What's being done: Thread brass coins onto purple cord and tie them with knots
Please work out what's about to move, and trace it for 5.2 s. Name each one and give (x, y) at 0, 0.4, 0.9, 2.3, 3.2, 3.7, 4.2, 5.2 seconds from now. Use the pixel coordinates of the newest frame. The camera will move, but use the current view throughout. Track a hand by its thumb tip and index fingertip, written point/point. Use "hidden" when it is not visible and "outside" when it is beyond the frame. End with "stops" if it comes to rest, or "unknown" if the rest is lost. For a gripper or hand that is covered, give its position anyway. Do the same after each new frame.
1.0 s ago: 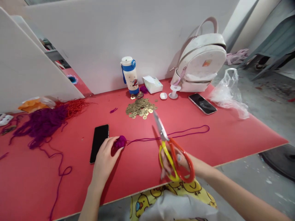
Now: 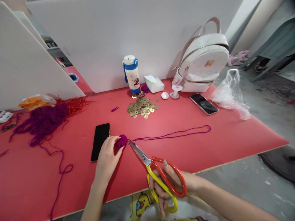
scissors with yellow and red handles: (151, 165) (151, 160) (150, 161) (143, 166) (184, 148) (181, 156) (185, 144) (175, 111)
small purple yarn ball: (122, 141) (122, 141) (122, 141) (124, 141) (126, 125) (168, 97) (184, 96) (184, 96)
left hand: (121, 145)/(121, 139) (121, 146)/(122, 139) (121, 145)/(122, 139) (122, 146)/(124, 141) (125, 130)/(124, 122) (165, 100)/(166, 93) (144, 118)/(147, 118) (194, 181)/(189, 171)
right hand: (164, 162)/(152, 189) (156, 159)/(155, 183) (158, 156)/(148, 183) (150, 164)/(144, 187) (182, 160)/(184, 162) (184, 166)/(186, 165) (189, 151)/(185, 143) (183, 113)/(177, 110)

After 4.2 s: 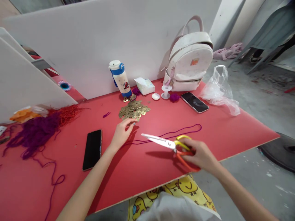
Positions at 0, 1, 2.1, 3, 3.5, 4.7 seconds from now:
scissors with yellow and red handles: (175, 146) (166, 112) stops
length of purple cord: (168, 134) (168, 134) (157, 160) (146, 147) (145, 147) (137, 144)
left hand: (134, 123)/(138, 122) (186, 184)/(180, 174) (152, 160)/(154, 152) (115, 156)/(118, 152) (118, 148)/(118, 146) (122, 151)/(122, 153)
right hand: (180, 153)/(176, 145) (173, 114)/(167, 112) (156, 144)/(148, 149) (170, 124)/(167, 123) (162, 121)/(163, 123) (144, 152)/(142, 148)

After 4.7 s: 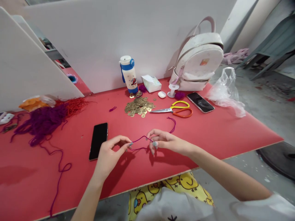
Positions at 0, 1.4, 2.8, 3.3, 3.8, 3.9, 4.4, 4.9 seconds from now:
length of purple cord: (143, 137) (143, 134) (137, 139) stops
brass coin: hidden hidden (143, 118) (141, 124) (143, 126) (144, 126) (145, 125) (145, 122)
left hand: (129, 142)/(129, 144) (139, 129)/(141, 120) (141, 118)/(141, 119) (140, 118)/(141, 118) stops
right hand: (152, 143)/(149, 140) (153, 122)/(154, 127) (143, 118)/(142, 116) (143, 122)/(141, 118) (144, 126)/(139, 120) (144, 126)/(139, 120) (143, 126)/(140, 121) (145, 122)/(142, 119)

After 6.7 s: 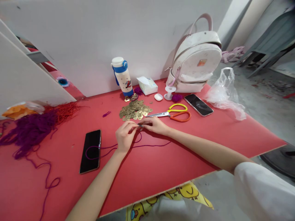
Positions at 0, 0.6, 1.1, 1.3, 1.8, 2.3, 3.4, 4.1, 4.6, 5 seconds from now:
length of purple cord: (135, 146) (136, 146) (137, 147) (138, 147) (140, 147) (144, 146) (146, 132) (138, 139) (140, 146) (140, 146)
brass coin: (141, 126) (143, 126) (146, 131) (146, 133) (147, 134) hidden (92, 147) (84, 153) (93, 154) (94, 153)
left hand: (139, 126)/(139, 128) (142, 128)/(143, 126) (143, 130)/(145, 128) (146, 134)/(146, 128) (148, 136)/(148, 135) (148, 135)/(146, 135) (94, 147)/(89, 150) (85, 151)/(79, 155) (91, 155)/(87, 152) (92, 154)/(88, 151)
right hand: (142, 126)/(138, 127) (142, 126)/(145, 128) (145, 129)/(148, 131) (146, 129)/(147, 132) (166, 137)/(164, 139) (168, 137)/(168, 140) (199, 120)/(199, 121) (187, 129)/(188, 131) (187, 128)/(185, 132) (183, 132)/(182, 133)

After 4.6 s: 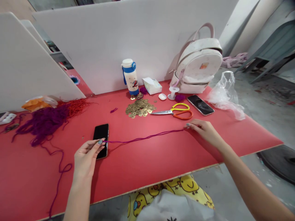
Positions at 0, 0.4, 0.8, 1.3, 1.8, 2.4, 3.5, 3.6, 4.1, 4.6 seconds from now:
right hand: (189, 124)/(186, 129) (185, 128)/(184, 129) (181, 126)/(183, 129) (178, 127)/(178, 130) (184, 123)/(184, 126) (179, 132)/(179, 133) (186, 126)/(184, 125) (186, 127)/(183, 125) (182, 124)/(181, 126) (180, 125)/(179, 127)

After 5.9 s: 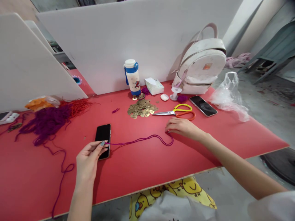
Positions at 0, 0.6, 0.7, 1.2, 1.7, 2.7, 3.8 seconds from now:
length of purple cord: (144, 138) (144, 138) (144, 138) (145, 138) (158, 129) (174, 139) (174, 139)
left hand: (105, 144)/(101, 142) (105, 143)/(102, 142) (105, 144)/(102, 142) (101, 144)/(98, 144) (110, 142)/(107, 144) (140, 146)/(136, 147) (137, 144)/(133, 144)
right hand: (168, 130)/(167, 133) (172, 128)/(171, 130) (173, 128)/(170, 129) (179, 122)/(180, 126) (208, 118)/(206, 119) (143, 146)/(140, 147) (149, 151)/(146, 151)

